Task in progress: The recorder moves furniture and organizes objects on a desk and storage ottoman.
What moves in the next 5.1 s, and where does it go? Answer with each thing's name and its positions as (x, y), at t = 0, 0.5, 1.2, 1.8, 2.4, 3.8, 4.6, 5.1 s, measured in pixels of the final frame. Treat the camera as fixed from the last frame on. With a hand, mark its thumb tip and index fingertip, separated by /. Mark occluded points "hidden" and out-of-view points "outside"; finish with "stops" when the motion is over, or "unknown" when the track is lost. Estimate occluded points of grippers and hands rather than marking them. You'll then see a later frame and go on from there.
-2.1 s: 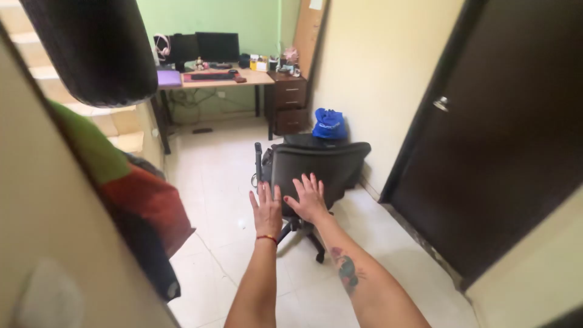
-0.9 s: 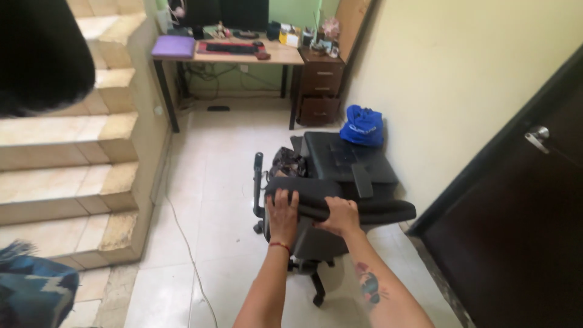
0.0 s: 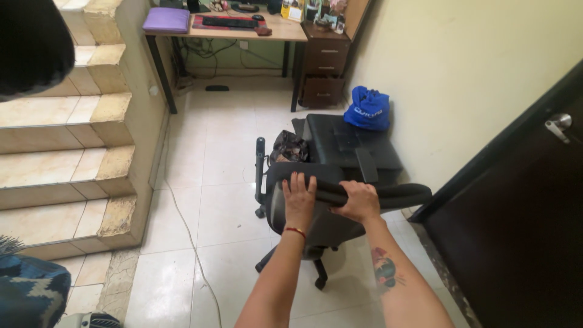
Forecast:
left hand: (309, 192)/(312, 176) (311, 205)/(313, 182) (230, 166)/(228, 143) (212, 107)/(212, 85) (235, 69)/(239, 53) (296, 128)/(303, 120) (295, 149)/(295, 150) (289, 143)/(289, 141)
right hand: (330, 207)/(340, 185) (328, 192)/(333, 187) (232, 154)/(239, 141) (218, 93)/(227, 83) (240, 58)/(248, 52) (304, 125)/(312, 122) (296, 156)/(304, 147) (297, 153)/(298, 152)

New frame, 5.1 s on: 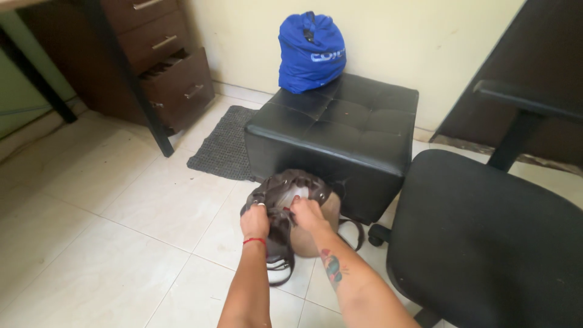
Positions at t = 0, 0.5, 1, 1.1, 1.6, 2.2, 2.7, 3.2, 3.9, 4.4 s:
brown leather backpack: (287, 217) (288, 256) (320, 115) (334, 50) hidden outside outside outside stops
left hand: (268, 217)/(263, 214) (263, 212)/(251, 208) (272, 108)/(247, 95) (275, 54)/(244, 43) outside outside outside outside outside outside
right hand: (297, 216)/(295, 213) (294, 205)/(292, 206) (324, 83)/(324, 89) (337, 21)/(337, 40) outside outside outside outside unknown

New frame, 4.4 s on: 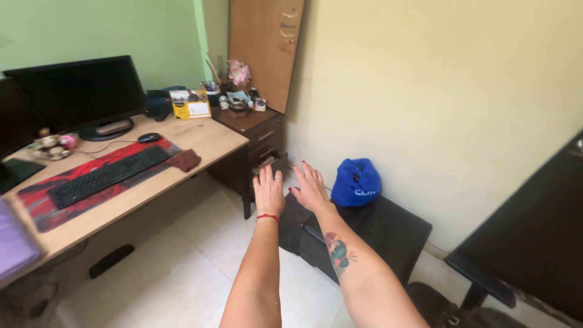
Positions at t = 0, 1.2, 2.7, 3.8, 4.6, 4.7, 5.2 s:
left hand: (278, 189)/(276, 171) (304, 131)/(307, 120) (287, 124)/(292, 114) (336, 128)/(339, 117) (321, 106)/(325, 95) (312, 100)/(315, 88) (288, 76)/(291, 64)
right hand: (291, 189)/(296, 166) (317, 130)/(324, 117) (296, 126)/(305, 114) (339, 126)/(347, 114) (325, 106)/(332, 94) (316, 100)/(324, 87) (293, 70)/(298, 58)

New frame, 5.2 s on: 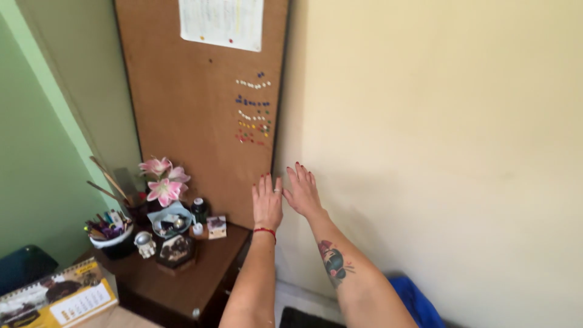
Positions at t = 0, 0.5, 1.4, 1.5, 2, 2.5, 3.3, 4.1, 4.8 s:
left hand: (276, 199)/(277, 177) (267, 182)/(266, 165) (262, 191)/(263, 170) (265, 191)/(265, 171) (282, 242)/(279, 214) (296, 298)/(301, 262) outside outside outside
right hand: (284, 190)/(289, 167) (270, 173)/(269, 156) (270, 189)/(272, 167) (269, 190)/(272, 169) (292, 233)/(293, 205) (331, 290)/(338, 257) outside outside outside

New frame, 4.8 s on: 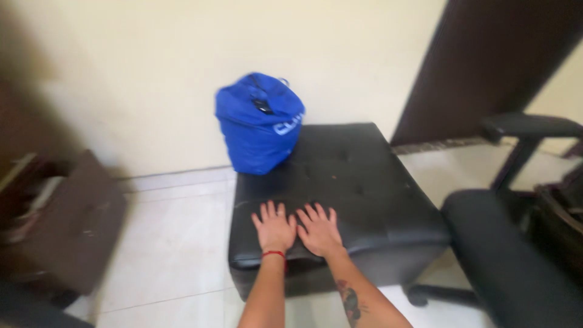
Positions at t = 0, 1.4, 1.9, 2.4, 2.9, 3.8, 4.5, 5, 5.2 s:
black leather ottoman: (332, 200) (313, 226) (310, 220) (312, 220) (323, 220) (328, 211) (293, 225) (252, 241) (247, 234)
left hand: (292, 216)/(279, 204) (253, 269)/(252, 228) (260, 226)/(235, 212) (247, 221)/(215, 226) (237, 230)/(217, 238) (226, 220)/(215, 229) (199, 233)/(191, 243) (161, 252)/(153, 258) (159, 249)/(151, 257)
right hand: (299, 229)/(300, 210) (260, 265)/(271, 225) (273, 275)/(271, 224) (283, 276)/(274, 223) (279, 275)/(277, 229) (395, 222)/(423, 200) (373, 240)/(408, 215) (337, 235)/(367, 210) (332, 227)/(360, 204)

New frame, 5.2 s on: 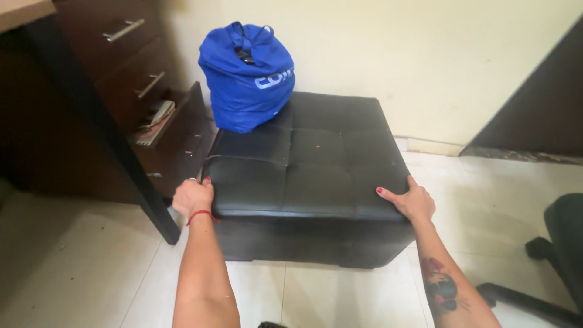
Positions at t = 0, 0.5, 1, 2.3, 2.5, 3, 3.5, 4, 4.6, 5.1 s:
black leather ottoman: (305, 169) (296, 161) (299, 162) (273, 179) stops
blue drawstring bag: (247, 77) (247, 77) (247, 77) (247, 77) (247, 77) (247, 77) (247, 77) (247, 77) (247, 77) (212, 64)
left hand: (208, 181)/(199, 187) (203, 173)/(196, 182) (248, 177)/(227, 170) (311, 194)/(290, 154) (309, 181)/(286, 133) outside outside outside (148, 5)/outside (191, 49)/(155, 43)
right hand: (375, 194)/(407, 181) (359, 181)/(393, 167) (358, 181)/(387, 167) (333, 190)/(345, 166) (340, 173)/(349, 145) outside unknown

